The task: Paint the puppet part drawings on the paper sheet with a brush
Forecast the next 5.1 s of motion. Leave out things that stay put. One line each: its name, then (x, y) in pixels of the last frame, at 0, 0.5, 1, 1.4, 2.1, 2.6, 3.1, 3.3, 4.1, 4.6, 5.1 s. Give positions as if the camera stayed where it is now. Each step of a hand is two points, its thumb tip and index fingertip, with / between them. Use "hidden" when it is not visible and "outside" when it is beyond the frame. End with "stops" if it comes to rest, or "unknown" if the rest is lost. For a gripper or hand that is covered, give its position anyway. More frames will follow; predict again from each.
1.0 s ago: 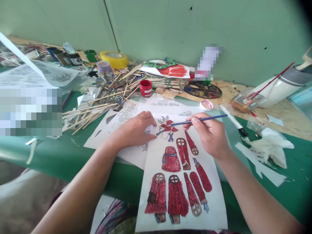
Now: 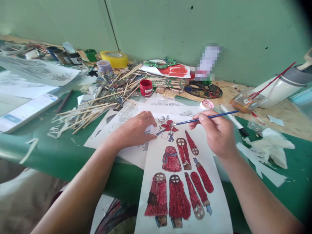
blue paintbrush: (205, 118) (196, 122) (198, 122) (196, 122) (195, 122) (196, 122) (194, 121) (196, 121) (201, 120) (198, 121) (197, 120)
right hand: (199, 115)/(194, 121) (191, 120)/(185, 124) (192, 120)/(187, 123) (191, 120)/(186, 125) (191, 119)/(186, 124) (191, 119)/(186, 125) (190, 120)/(185, 125) (192, 119)/(187, 124) (197, 117)/(192, 123) (193, 119)/(188, 125) (194, 119)/(189, 124)

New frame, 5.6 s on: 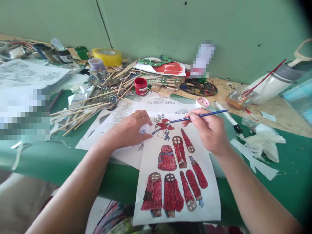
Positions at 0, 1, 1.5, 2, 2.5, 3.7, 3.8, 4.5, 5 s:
blue paintbrush: (196, 117) (192, 120) (198, 117) (195, 120) (194, 120) (203, 115) (205, 114) (203, 114) (200, 117)
right hand: (191, 115)/(186, 120) (187, 118)/(183, 124) (192, 117)/(187, 122) (190, 119)/(186, 123) (188, 118)/(185, 124) (198, 111)/(193, 117) (200, 110)/(195, 117) (200, 111)/(194, 116) (195, 115)/(191, 120)

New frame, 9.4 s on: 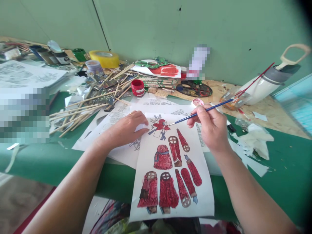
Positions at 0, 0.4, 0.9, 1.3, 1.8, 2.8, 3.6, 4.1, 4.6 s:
blue paintbrush: (200, 113) (206, 107) (221, 99) (233, 99) (232, 99) (192, 116) (196, 108) (232, 101) (221, 103)
paper sheet with red puppet drawings: (171, 163) (171, 163) (171, 163) (171, 163) (171, 163) (183, 168) (190, 168) (179, 148) (176, 149)
left hand: (148, 128)/(148, 127) (144, 121)/(144, 124) (141, 114)/(142, 113) (142, 121)/(142, 116) (154, 125)/(155, 119) (146, 127)/(147, 117) (155, 120)/(152, 107) (152, 111)/(153, 101) (150, 109)/(157, 103)
right hand: (198, 107)/(193, 115) (207, 102)/(199, 105) (225, 93)/(213, 95) (233, 92)/(219, 94) (236, 90)/(219, 94) (187, 123)/(183, 123) (194, 113)/(183, 110) (240, 89)/(214, 100) (226, 92)/(219, 102)

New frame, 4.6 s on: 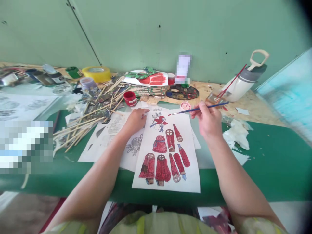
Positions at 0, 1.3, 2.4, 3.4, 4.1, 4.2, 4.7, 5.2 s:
blue paintbrush: (199, 109) (187, 113) (184, 111) (179, 113) (178, 114) (179, 113) (185, 110) (187, 109)
left hand: (144, 118)/(149, 111) (149, 124)/(153, 116) (149, 124)/(151, 121) (148, 124)/(151, 121) stops
right hand: (200, 101)/(198, 108) (188, 109)/(186, 113) (184, 107)/(183, 109) (182, 108)/(180, 111) (179, 109)/(179, 112) (181, 108)/(180, 112) (189, 104)/(186, 107) (190, 103)/(188, 108)

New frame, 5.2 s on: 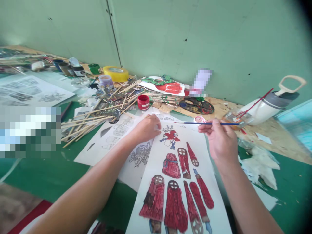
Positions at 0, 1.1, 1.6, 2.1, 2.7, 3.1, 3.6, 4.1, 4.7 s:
blue paintbrush: (208, 124) (201, 125) (202, 125) (204, 126) (207, 126) (207, 125) (209, 125) (209, 126) (212, 127)
left hand: (158, 131)/(159, 130) (161, 140)/(160, 134) (160, 148)/(160, 133) stops
right hand: (214, 117)/(208, 122) (207, 120)/(204, 123) (209, 119)/(206, 123) (210, 120)/(208, 124) (210, 121)/(208, 123) (212, 121)/(211, 123) (214, 119)/(212, 123) (213, 121)/(212, 125) (216, 122)/(215, 126)

